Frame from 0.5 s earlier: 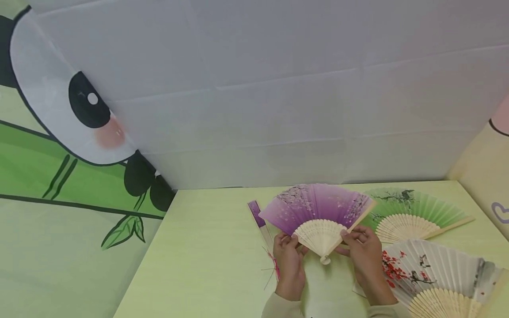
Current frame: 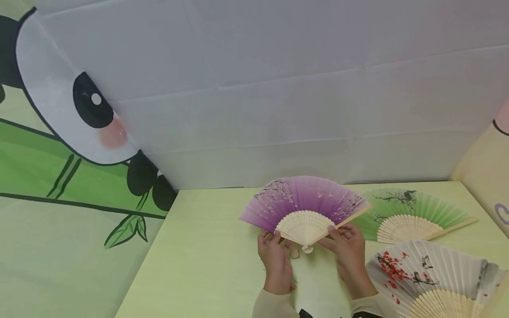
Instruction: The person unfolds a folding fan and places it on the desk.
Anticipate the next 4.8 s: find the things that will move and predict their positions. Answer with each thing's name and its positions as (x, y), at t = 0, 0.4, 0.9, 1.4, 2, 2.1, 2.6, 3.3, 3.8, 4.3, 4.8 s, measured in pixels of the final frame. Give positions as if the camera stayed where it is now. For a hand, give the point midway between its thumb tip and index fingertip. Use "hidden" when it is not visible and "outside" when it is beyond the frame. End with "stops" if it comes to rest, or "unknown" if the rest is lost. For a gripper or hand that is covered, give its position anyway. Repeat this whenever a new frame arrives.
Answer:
purple folding fan: (305, 210) (290, 207) (272, 204) (254, 204) (235, 207) (233, 208) (223, 213) (218, 219) (213, 223) stops
left hand: (269, 227) (253, 226) (236, 226) (218, 228) (201, 231) (199, 230) (189, 232) (186, 232) (183, 232) (184, 233) (191, 232)
right hand: (326, 225) (311, 223) (292, 217) (274, 215) (254, 214) (251, 215) (240, 218) (232, 224) (227, 229) (235, 229) (257, 219)

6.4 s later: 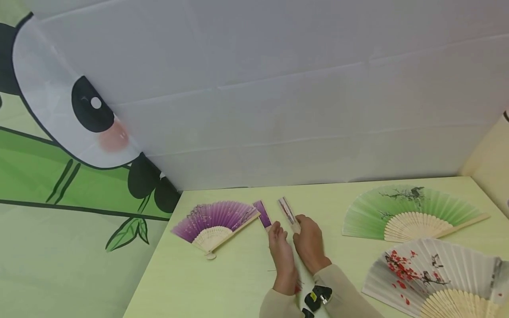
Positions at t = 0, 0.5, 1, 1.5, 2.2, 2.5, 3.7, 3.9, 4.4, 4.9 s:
white folding fan with red blossoms: (293, 223) (298, 232) (306, 235) (313, 238) (313, 237) (313, 235) (313, 226) (312, 226) (315, 221) (315, 218)
left hand: (274, 225) (282, 227) (295, 229) (303, 234) (302, 234) (300, 233) (290, 232) (287, 232) (282, 232) (279, 232)
right hand: (289, 225) (293, 229) (299, 231) (305, 233) (307, 232) (309, 231) (321, 227) (325, 226) (332, 225) (337, 226)

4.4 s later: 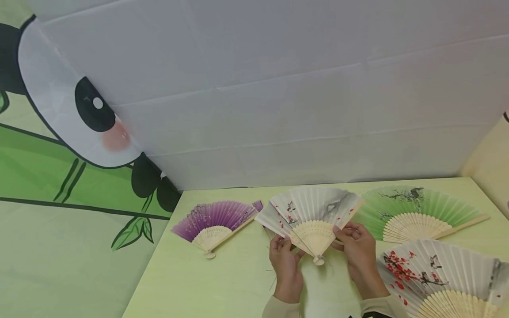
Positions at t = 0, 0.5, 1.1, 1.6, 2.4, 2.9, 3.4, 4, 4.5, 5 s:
white folding fan with red blossoms: (313, 221) (313, 217) (315, 213) (318, 208) (324, 207) stops
left hand: (281, 232) (278, 232) (276, 233) (277, 228) (290, 225) (289, 226) (287, 230) (269, 226) (248, 228) unknown
right hand: (330, 225) (335, 226) (339, 227) (344, 225) (346, 213) (348, 215) (343, 218) (303, 227) (278, 238) (268, 238)

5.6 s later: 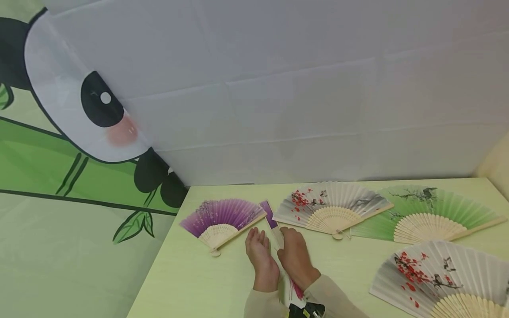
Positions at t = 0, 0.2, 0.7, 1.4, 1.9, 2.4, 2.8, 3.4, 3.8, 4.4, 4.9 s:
purple folding fan with pink tassel: (276, 229) (275, 232) (277, 241) (289, 244) (304, 245) (308, 238) (309, 232) (310, 226) (310, 221) (311, 217) (314, 217)
left hand: (248, 231) (251, 232) (257, 232) (268, 230) (287, 226) (292, 225) (287, 224) (281, 224) (273, 225) (266, 226) (265, 229)
right hand: (274, 238) (275, 241) (277, 248) (285, 255) (294, 233) (301, 229) (310, 227) (321, 221) (329, 220) (336, 223) (341, 227)

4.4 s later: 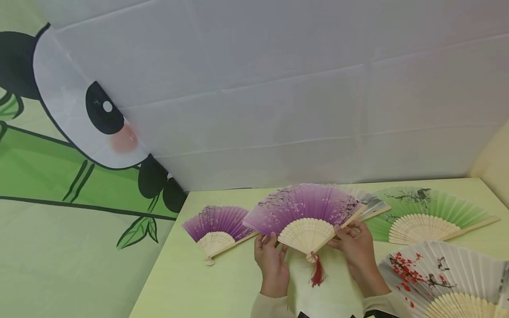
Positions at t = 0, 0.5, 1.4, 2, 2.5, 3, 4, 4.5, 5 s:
purple folding fan with pink tassel: (306, 219) (309, 219) (310, 228) (312, 239) (313, 247) (312, 250) stops
left hand: (264, 229) (263, 232) (259, 243) (260, 252) (261, 261) (255, 263) (244, 271) (241, 267) (265, 246)
right hand: (332, 224) (337, 229) (338, 241) (341, 248) (343, 258) (343, 262) (355, 266) (364, 265) (368, 251)

